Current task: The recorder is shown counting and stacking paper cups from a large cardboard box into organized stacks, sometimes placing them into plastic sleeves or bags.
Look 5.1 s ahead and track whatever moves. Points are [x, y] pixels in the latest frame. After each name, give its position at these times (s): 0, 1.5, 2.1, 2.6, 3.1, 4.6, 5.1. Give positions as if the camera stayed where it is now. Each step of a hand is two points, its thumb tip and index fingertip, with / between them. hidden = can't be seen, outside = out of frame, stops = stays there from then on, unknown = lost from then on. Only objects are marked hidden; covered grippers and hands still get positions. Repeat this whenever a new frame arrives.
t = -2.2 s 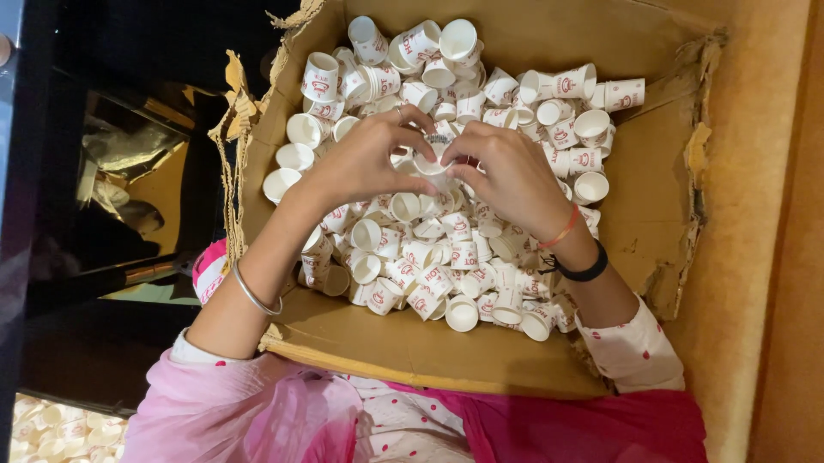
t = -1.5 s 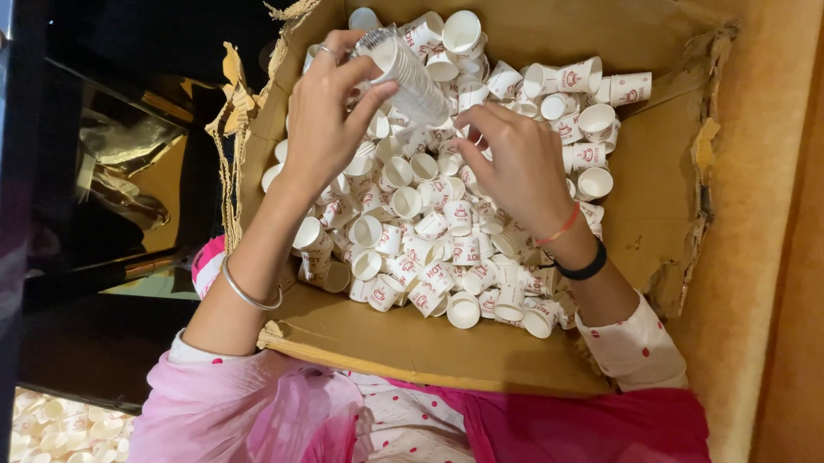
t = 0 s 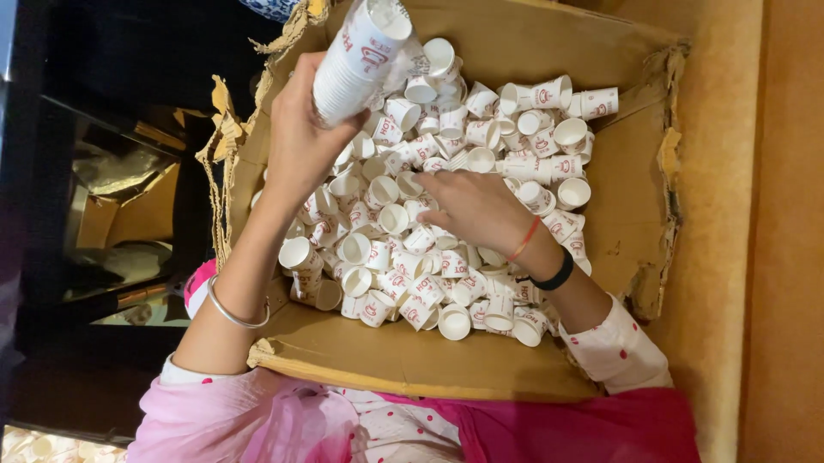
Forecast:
sleeved stack of paper cups: [360, 58] [367, 71] [377, 76] [377, 71] [373, 71] [412, 256] outside
left hand: [367, 111]/[344, 62] [375, 114]/[354, 65] [378, 118]/[361, 71] [376, 117]/[360, 70] [369, 117]/[356, 72] [366, 255]/[409, 222] outside
right hand: [419, 212]/[418, 177] [407, 253]/[380, 237] [552, 139]/[580, 141] [432, 229]/[445, 201] [477, 165]/[485, 167] [463, 171]/[466, 154] [399, 203]/[376, 172]

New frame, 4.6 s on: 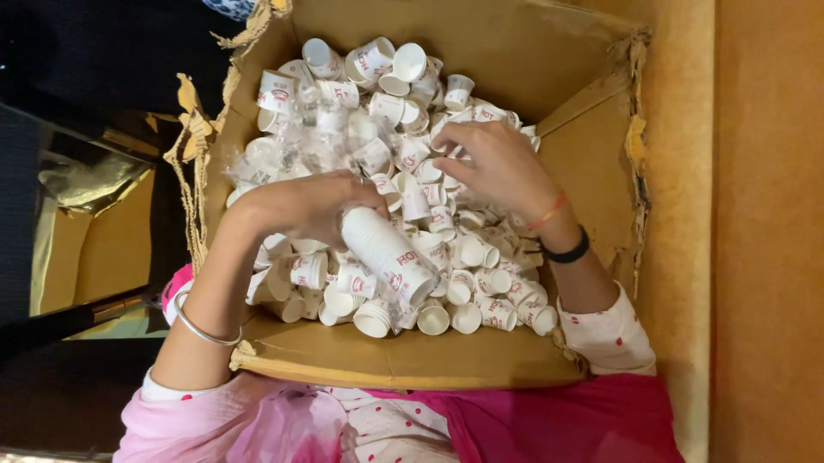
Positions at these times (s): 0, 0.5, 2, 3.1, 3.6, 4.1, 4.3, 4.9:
sleeved stack of paper cups: [389, 255] outside outside hidden hidden hidden hidden hidden
tall stack of paper cups: hidden hidden hidden hidden [362, 139] [338, 147] [349, 158] [351, 144]
short stack of paper cups: hidden hidden hidden hidden hidden [399, 181] [416, 106] hidden
left hand: [343, 257]/[384, 221] outside outside [440, 158]/[422, 93] [386, 157]/[362, 125] [358, 109]/[356, 135] [376, 125]/[376, 139] [371, 122]/[382, 121]
right hand: [434, 167]/[437, 150] [375, 202]/[349, 172] [385, 194]/[362, 165] [426, 147]/[422, 131] [396, 184]/[392, 181] [412, 175]/[409, 181] [439, 112]/[431, 115] [394, 156]/[403, 143]

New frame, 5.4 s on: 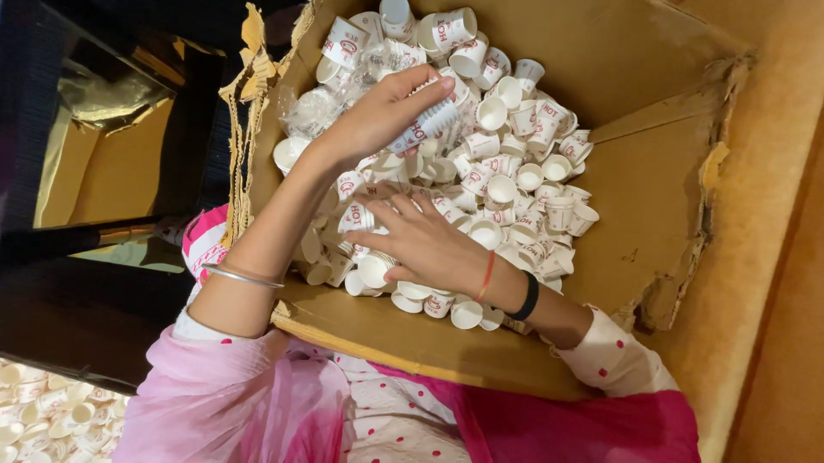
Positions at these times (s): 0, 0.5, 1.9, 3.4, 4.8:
short stack of paper cups: [379, 268] [379, 268] [379, 268] [461, 237] hidden
left hand: [449, 85]/[449, 109] [453, 97]/[457, 114] [452, 148]/[458, 105] [449, 117]/[455, 113] [452, 99]/[461, 75]
right hand: [390, 275]/[352, 235] [414, 236]/[374, 199] [484, 134]/[475, 121] [485, 215]/[464, 202] [438, 210]/[432, 191]

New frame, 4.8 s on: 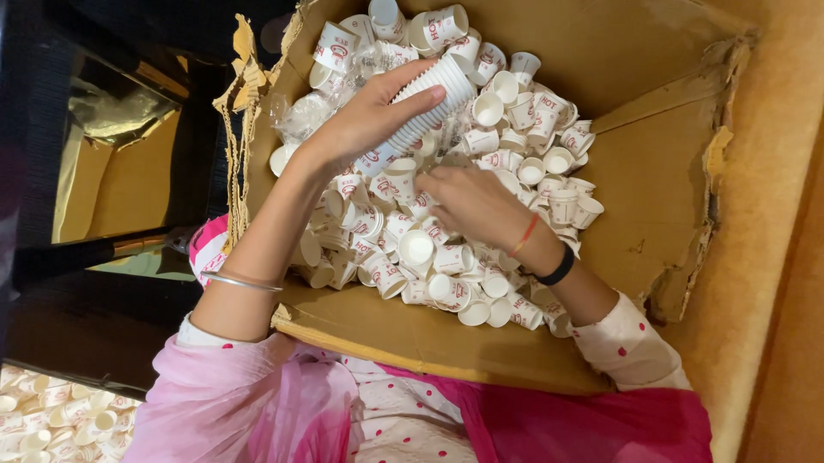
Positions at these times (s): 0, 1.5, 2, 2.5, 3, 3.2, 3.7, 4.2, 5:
tall stack of paper cups: [415, 113] [415, 120] [405, 112] [439, 149] [415, 132] [414, 131] [436, 132] [646, 48] [518, 96]
clear plastic sleeve: hidden hidden hidden hidden hidden hidden [370, 79] [373, 91] [381, 114]
short stack of paper cups: hidden hidden [451, 188] [504, 136] hidden hidden hidden hidden hidden
left hand: [441, 95]/[451, 69] [441, 107]/[452, 84] [430, 100]/[441, 77] [446, 159]/[462, 130] [445, 123]/[461, 107] [437, 101]/[456, 104] [456, 131]/[445, 79] [358, 87]/[334, 53] [326, 106]/[327, 88]
right hand: [437, 208]/[429, 189] [377, 246]/[401, 219] [446, 181]/[426, 180] [503, 129]/[498, 117] [490, 119]/[495, 110] [458, 149]/[480, 87] [405, 190]/[490, 71] [544, 130]/[766, 52] [465, 152]/[620, 74]

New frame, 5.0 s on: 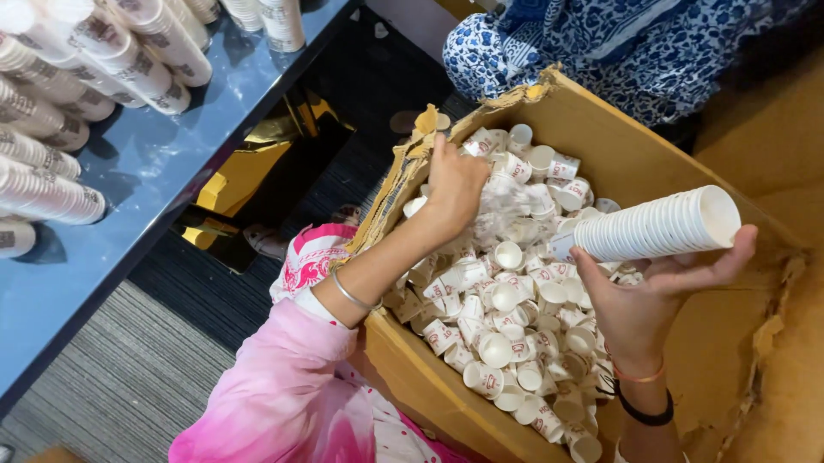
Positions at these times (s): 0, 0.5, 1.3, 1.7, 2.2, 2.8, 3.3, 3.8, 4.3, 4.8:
tall stack of paper cups: [646, 228] [570, 233] [562, 232] [587, 225] [573, 224] [676, 210] [626, 228] [592, 227] [596, 216] [592, 214]
clear plastic sleeve: [505, 203] [536, 193] [537, 176] [542, 193] [544, 192] [544, 212] [541, 198] [534, 163] [528, 165] [524, 160]
left hand: [465, 182]/[470, 170] [551, 218]/[562, 198] [535, 185]/[527, 167] [531, 140]/[539, 158] [535, 156]/[543, 181] [541, 185]/[545, 178] [534, 234]/[584, 188] [527, 231]/[583, 187] [526, 223]/[574, 175] [524, 219]/[574, 179]
right hand: [577, 253]/[740, 238] [557, 260]/[615, 182] [539, 265]/[605, 178] [561, 254]/[642, 178] [549, 255]/[625, 175] [610, 222]/[772, 225] [572, 234]/[691, 249] [564, 236]/[629, 236] [576, 227]/[632, 227] [572, 229]/[631, 228]

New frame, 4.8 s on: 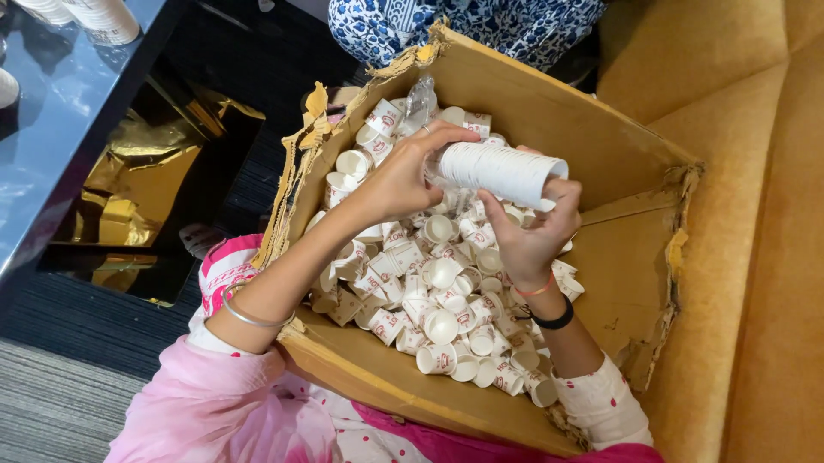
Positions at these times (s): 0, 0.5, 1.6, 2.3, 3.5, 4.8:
tall stack of paper cups: [497, 172] [497, 163] [446, 152] [458, 210] [437, 154] outside
clear plastic sleeve: [422, 129] [429, 131] [437, 138] [458, 210] [437, 154] outside
left hand: [438, 190]/[476, 139] [440, 190]/[479, 131] [449, 199]/[497, 158] [473, 206]/[486, 140] [414, 111]/[416, 130] outside
right hand: [482, 190]/[535, 179] [492, 182]/[527, 160] [470, 209]/[468, 191] [484, 192]/[479, 182] [451, 209]/[479, 155] [490, 167]/[484, 165]

